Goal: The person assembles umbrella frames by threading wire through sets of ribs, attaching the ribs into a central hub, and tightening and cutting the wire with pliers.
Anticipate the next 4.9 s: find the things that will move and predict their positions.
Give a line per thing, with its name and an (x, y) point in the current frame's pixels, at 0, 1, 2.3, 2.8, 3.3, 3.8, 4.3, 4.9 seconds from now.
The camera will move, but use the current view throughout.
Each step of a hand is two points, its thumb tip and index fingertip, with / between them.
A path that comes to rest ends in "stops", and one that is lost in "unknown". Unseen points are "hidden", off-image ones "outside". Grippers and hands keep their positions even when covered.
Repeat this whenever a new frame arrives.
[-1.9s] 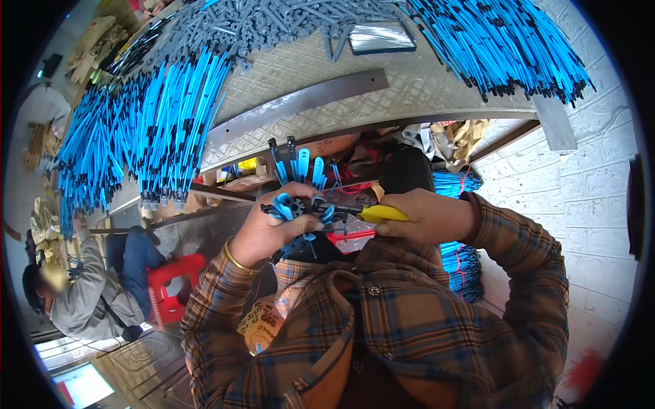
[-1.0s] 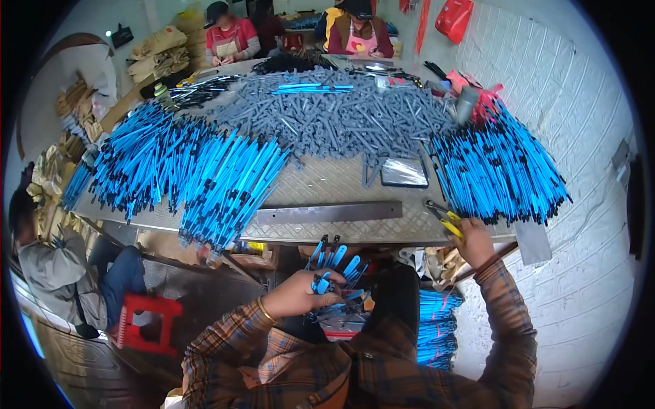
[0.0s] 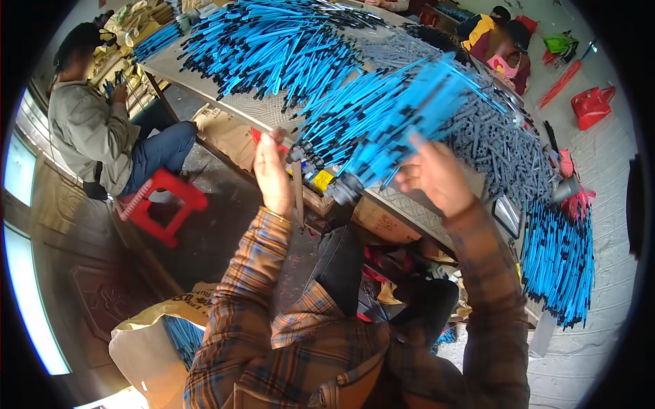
blue umbrella frame with gray hub: (399, 125) (407, 141) hidden hidden hidden hidden hidden hidden
bunch of blue umbrella ribs: hidden hidden (492, 276) (463, 265) (477, 228) (475, 247) (489, 269) (489, 282)
left hand: (261, 138)/(276, 130) (336, 180)/(326, 156) (488, 274)/(488, 284) (464, 261)/(470, 265) (489, 211)/(490, 200) (491, 229)/(488, 219) (505, 233)/(510, 242) (489, 272)/(498, 271)
right hand: (415, 136)/(405, 147) (531, 268)/(533, 274) (521, 259)/(523, 261) (535, 256)/(537, 256) (506, 309)/(499, 305) (475, 310)/(474, 304) (472, 324)/(460, 309) (520, 252)/(522, 257)

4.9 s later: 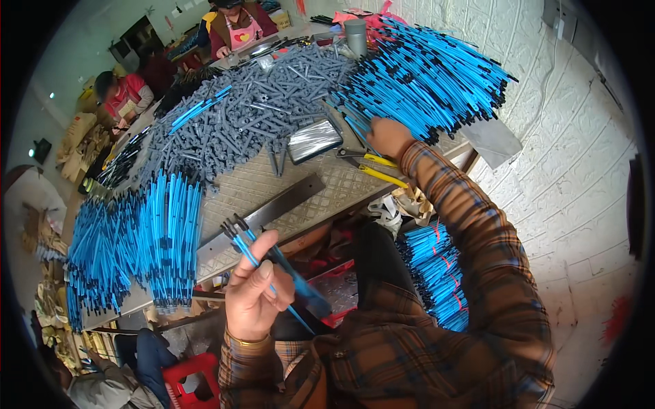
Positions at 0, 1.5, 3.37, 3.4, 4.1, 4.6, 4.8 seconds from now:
bunch of blue umbrella ribs: (271, 266) (246, 261) (238, 247) (239, 247) (251, 244) (254, 262) (245, 265)
left hand: (254, 266)/(270, 247) (234, 258)/(235, 243) (230, 226)/(233, 212) (229, 224)/(233, 210) (227, 233)/(221, 223) (223, 259)/(227, 244) (228, 257)/(234, 240)
right hand: (367, 137)/(376, 136) (392, 131)/(395, 125) (406, 157)/(399, 165) (403, 168)/(395, 178) (360, 251)/(349, 226) (386, 140)/(395, 137) (384, 140)/(393, 137)

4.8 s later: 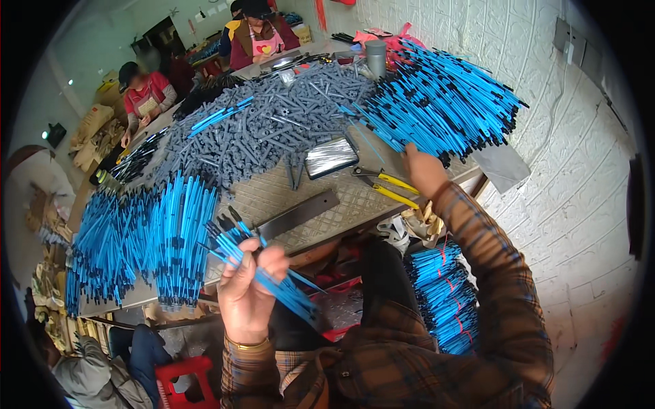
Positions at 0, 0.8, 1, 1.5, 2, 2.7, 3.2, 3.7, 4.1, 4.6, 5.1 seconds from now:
bunch of blue umbrella ribs: (261, 269) (273, 256) (269, 260) (267, 267) (265, 268) (253, 246) (244, 249) (231, 260) (235, 267) (228, 325) (226, 336)
left hand: (246, 259)/(253, 243) (247, 242)/(244, 229) (245, 260)/(248, 249) (261, 266)/(266, 249) (263, 269)/(268, 248) (249, 231)/(239, 221) (244, 231)/(236, 230) (227, 252)/(218, 240) (240, 275)/(240, 265) (216, 314)/(236, 348) (232, 322)/(253, 359)
right hand: (401, 161)/(409, 159) (372, 223)/(375, 215) (417, 149)/(420, 147) (410, 140)/(417, 141) (424, 128)/(428, 128) (328, 299)/(329, 292) (333, 302)/(331, 298) (333, 281)/(332, 272) (331, 287)/(322, 270) (295, 319)/(266, 276) (280, 340)/(234, 275)

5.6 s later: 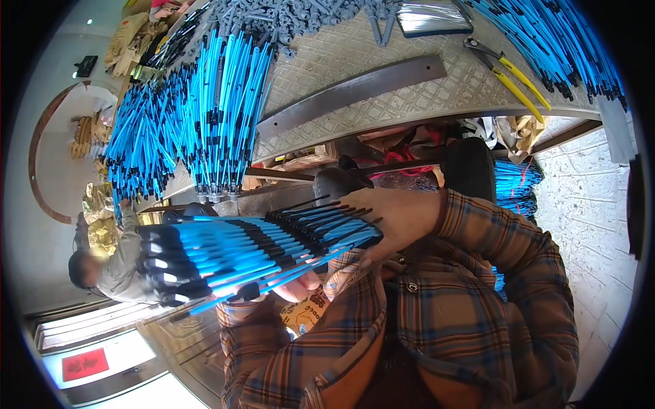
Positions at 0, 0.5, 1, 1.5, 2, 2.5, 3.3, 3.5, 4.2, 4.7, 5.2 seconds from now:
bunch of blue umbrella ribs: (261, 251) (278, 242) (336, 144) (324, 129) (329, 122) (334, 120) (328, 120) (327, 123) (333, 126) (338, 131) (336, 133)
thin metal wire: hidden hidden hidden hidden hidden (341, 89) (314, 83) (313, 90) hidden hidden hidden
left hand: (299, 234)/(329, 281) (259, 234)/(301, 260) (357, 177)/(351, 153) (348, 153)/(350, 135) (346, 130)/(348, 115) (351, 131)/(353, 116) (344, 133)/(346, 113) (339, 135)/(340, 114) (348, 137)/(357, 115) (352, 141)/(363, 122) (340, 137)/(361, 124)
right hand: (369, 260)/(338, 208) (340, 182)/(292, 179) (410, 8)/(411, 5) (434, 16)/(438, 15) (386, 50)/(374, 42) (368, 92)/(349, 79) (351, 104)/(318, 76) (356, 99)/(317, 80) (351, 111)/(320, 100) (349, 115)/(333, 106) (352, 120)/(338, 109)

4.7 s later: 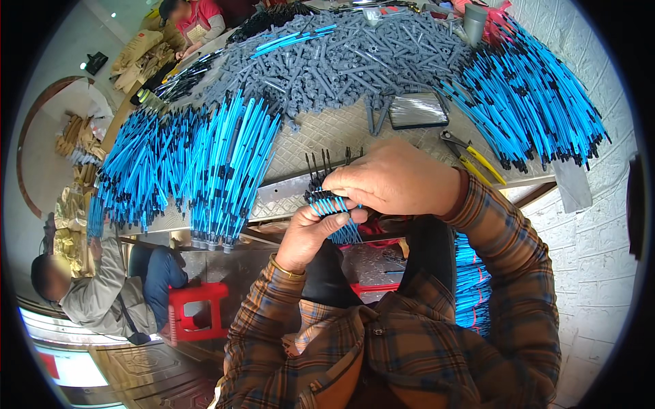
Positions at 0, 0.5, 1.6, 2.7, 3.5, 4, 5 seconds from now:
thin metal wire: hidden hidden (331, 194) hidden (334, 200) (342, 205) (342, 216)
thin metal wire: hidden hidden hidden (361, 159) (354, 180) (349, 185) (337, 189)
right hand: (349, 196)/(338, 187) (352, 201)/(342, 190) (351, 159)/(345, 144) (391, 163)/(376, 152) (382, 187)/(365, 178) (370, 199)/(351, 181) (361, 198)/(343, 183)

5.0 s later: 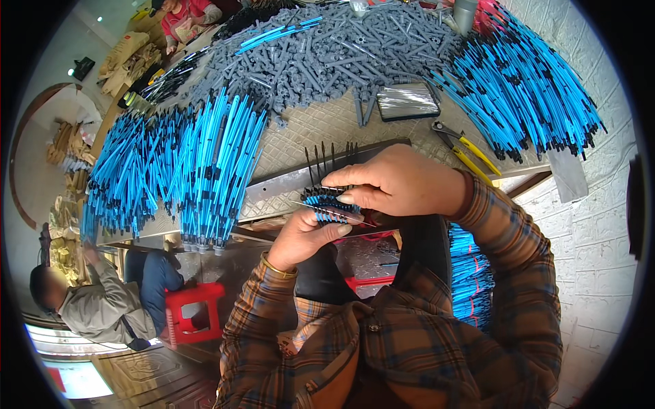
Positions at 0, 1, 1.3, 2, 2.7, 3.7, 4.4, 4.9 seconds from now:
bunch of blue umbrella ribs: (330, 207) (326, 207) (325, 208) (323, 209) (329, 211) (315, 212) (318, 202) (317, 201)
thin metal wire: (332, 214) (331, 214) (331, 217) (332, 222) (332, 221) (313, 207) stops
thin metal wire: (325, 187) (316, 189) (315, 191) (314, 197) (315, 195) (273, 194) (307, 181) (307, 182)
right hand: (350, 196)/(331, 180) (336, 194)/(311, 180) (340, 201)/(314, 182) (335, 204)/(314, 191) (336, 202)/(316, 190) (288, 192)/(283, 187) (409, 100)/(408, 96) (385, 149)/(378, 144)

